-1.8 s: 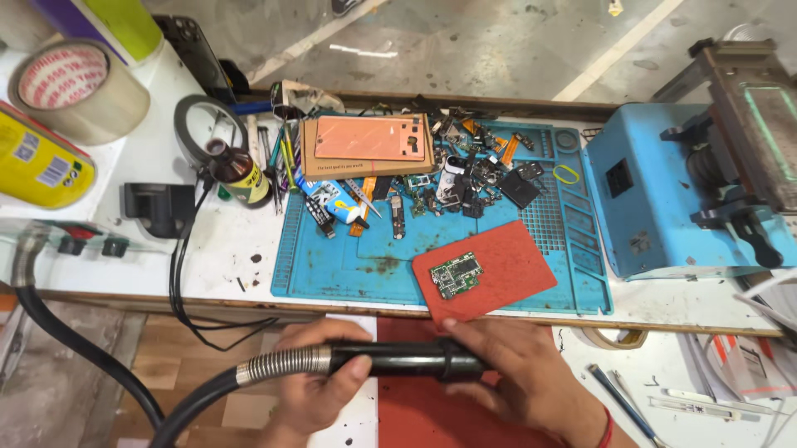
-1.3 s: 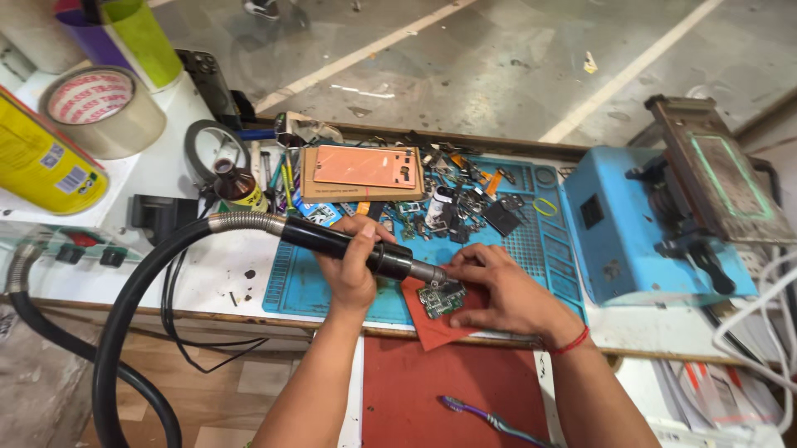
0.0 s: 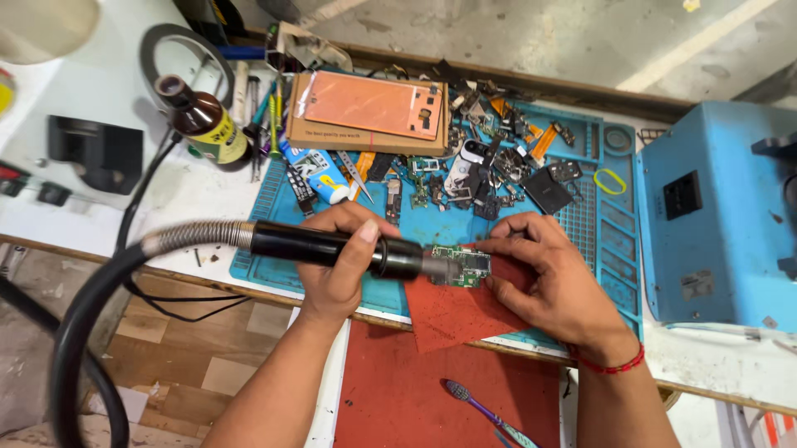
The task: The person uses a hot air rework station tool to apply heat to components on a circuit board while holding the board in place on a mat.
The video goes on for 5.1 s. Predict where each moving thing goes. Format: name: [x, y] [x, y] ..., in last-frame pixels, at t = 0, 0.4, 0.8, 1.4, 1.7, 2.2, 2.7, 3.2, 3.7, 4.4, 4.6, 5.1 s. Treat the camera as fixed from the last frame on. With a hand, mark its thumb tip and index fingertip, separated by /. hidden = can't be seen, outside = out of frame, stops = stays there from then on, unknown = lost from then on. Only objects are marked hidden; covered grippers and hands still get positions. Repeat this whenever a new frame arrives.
black hot air gun with hose: [346, 251] [358, 244] [354, 246] [338, 255] [330, 248] [333, 243] [338, 260] [338, 252] [342, 264] [334, 257] [332, 252] [342, 262]
left hand: [368, 229]/[376, 243] [375, 219]/[382, 232] [377, 225]/[380, 240] [362, 229]/[365, 242] [352, 223]/[356, 236] [356, 220]/[359, 238] [365, 234]/[368, 248] [365, 231]/[362, 246] [371, 233]/[364, 250] [365, 229]/[359, 248] [363, 227]/[356, 246] [368, 234]/[360, 248]
right hand: [495, 287]/[476, 249] [505, 289]/[491, 249] [497, 288]/[479, 250] [489, 281]/[478, 243] [489, 278]/[480, 236] [487, 277]/[477, 236] [489, 284]/[475, 248] [485, 278]/[473, 240] [484, 280]/[470, 241] [479, 272]/[466, 237] [480, 272]/[468, 237] [487, 275]/[475, 242]

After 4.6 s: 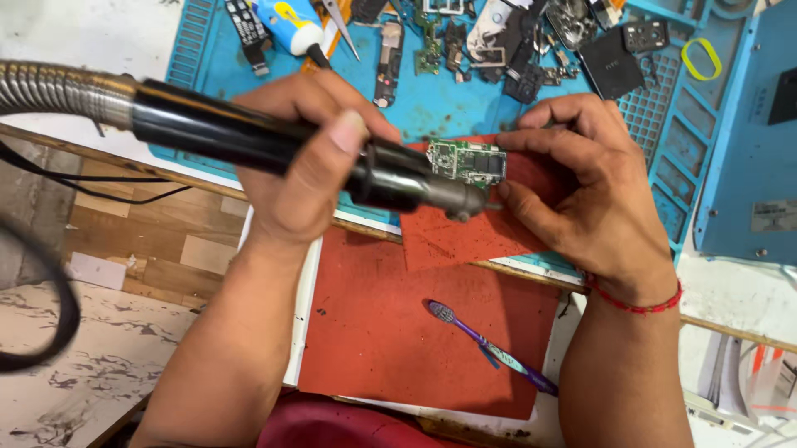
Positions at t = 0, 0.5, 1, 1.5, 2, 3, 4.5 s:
black hot air gun with hose: [299, 153] [314, 171] [309, 161] [310, 155] [298, 138] [281, 154] [314, 152]
left hand: [349, 118]/[339, 144] [357, 131]/[345, 148] [340, 115]/[334, 138] [346, 101]/[335, 136] [326, 94]/[325, 124] [311, 111]/[310, 137] [357, 120]/[351, 141]
right hand: [506, 192]/[502, 142] [515, 197]/[509, 151] [512, 192]/[510, 143] [514, 196]/[510, 146] [517, 204]/[516, 150] [519, 241]/[551, 181] [515, 196]/[507, 146]

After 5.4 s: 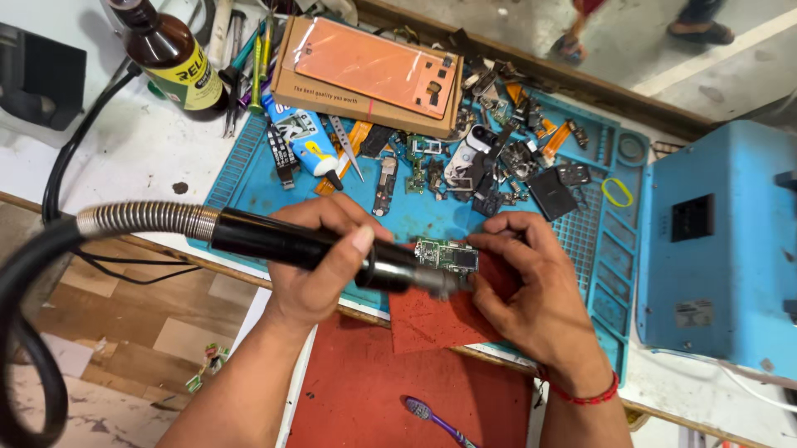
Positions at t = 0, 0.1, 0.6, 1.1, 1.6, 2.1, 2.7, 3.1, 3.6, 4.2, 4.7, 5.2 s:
black hot air gun with hose: [326, 251] [317, 241] [322, 241] [325, 243] [318, 240] [325, 233] [323, 245] [316, 242] [320, 244] [308, 240] [308, 235] [315, 240]
left hand: [360, 230]/[351, 243] [354, 215]/[345, 231] [364, 219]/[358, 234] [365, 221]/[353, 235] [361, 209]/[348, 233] [365, 208]/[353, 226] [361, 213]/[348, 234] [357, 219]/[343, 234] [366, 219]/[349, 231] [360, 212]/[348, 223] [362, 215]/[351, 230] [365, 219]/[352, 236]

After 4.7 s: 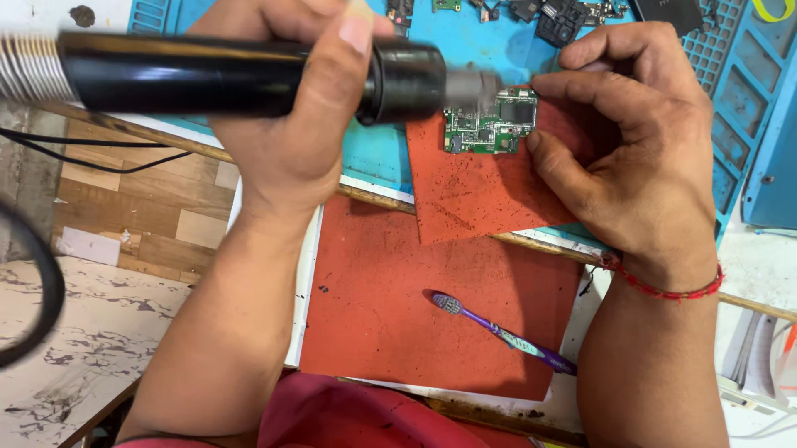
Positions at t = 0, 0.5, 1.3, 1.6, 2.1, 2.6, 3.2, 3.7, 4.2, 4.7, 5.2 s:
black hot air gun with hose: [271, 80] [285, 89] [257, 87] [264, 74] [315, 100] [322, 121] [325, 99] [305, 95] [301, 99] [289, 87] [282, 73]
left hand: [363, 35]/[348, 71] [369, 43]/[350, 81] [317, 22]/[307, 68] [329, 23]/[311, 65] [378, 52]/[350, 87] [368, 73]/[355, 98] [378, 56]/[358, 95] [368, 52]/[349, 87] [355, 43]/[336, 77] [343, 21]/[329, 58] [334, 18]/[326, 57]
right hand: [540, 144]/[545, 93] [541, 141]/[544, 90] [544, 143]/[548, 88] [551, 137]/[553, 85] [577, 147]/[582, 86] [574, 166]/[582, 96] [554, 188]/[559, 99] [548, 170]/[567, 91] [564, 146]/[567, 78] [555, 149]/[555, 85] [552, 150]/[553, 87]

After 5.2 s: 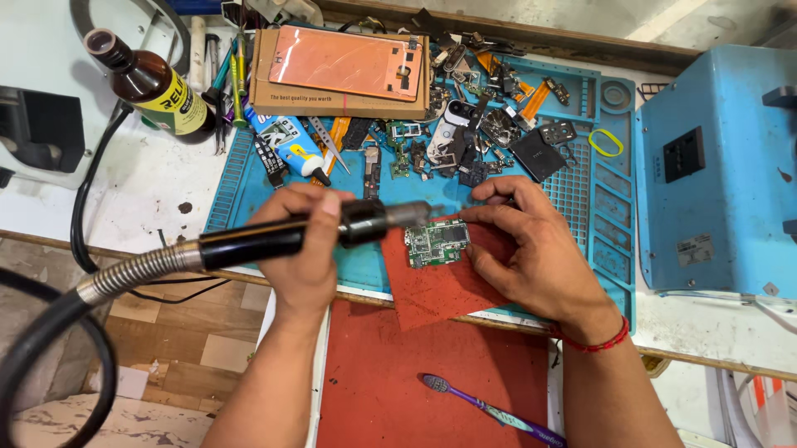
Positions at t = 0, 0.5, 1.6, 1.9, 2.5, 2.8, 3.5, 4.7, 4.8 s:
black hot air gun with hose: [306, 235] [306, 241] [322, 231] [317, 242] [303, 227] [305, 249] [299, 233] [318, 242] [311, 234]
left hand: [332, 206]/[329, 224] [327, 215]/[324, 229] [339, 205]/[343, 208] [341, 216]/[341, 231] [318, 192]/[314, 196] [336, 224]/[325, 242] [313, 202]/[310, 219] [346, 204]/[333, 228] [346, 199]/[332, 222]

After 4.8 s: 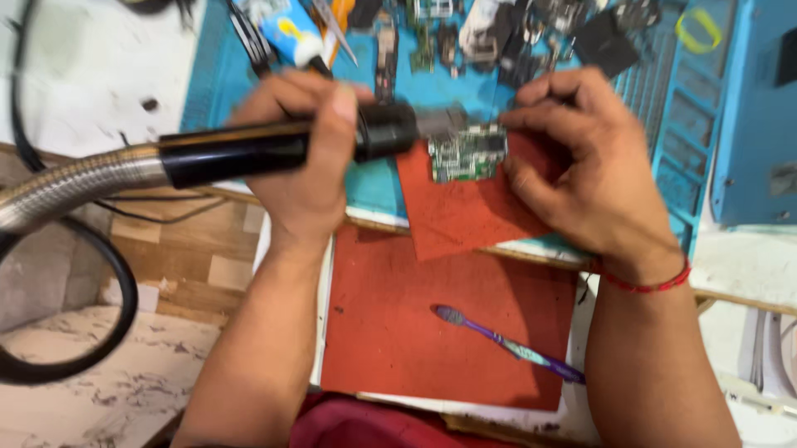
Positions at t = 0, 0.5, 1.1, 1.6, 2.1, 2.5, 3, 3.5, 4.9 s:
black hot air gun with hose: [305, 146] [276, 143] [279, 165] [307, 164] [283, 149] [293, 150] [280, 142] [288, 145] [298, 135]
left hand: [350, 100]/[333, 132] [315, 111]/[312, 127] [328, 143]/[319, 160] [343, 129]/[335, 150] [314, 101]/[301, 125] [329, 108]/[319, 131] [319, 105]/[316, 132] [331, 111]/[319, 142] [320, 114]/[308, 135]
right hand: [514, 164]/[507, 121] [504, 176]/[493, 143] [500, 176]/[487, 132] [500, 169]/[489, 122] [492, 172]/[485, 125] [496, 169]/[486, 120] [495, 176]/[482, 124] [492, 175]/[483, 124] [497, 165]/[491, 122]

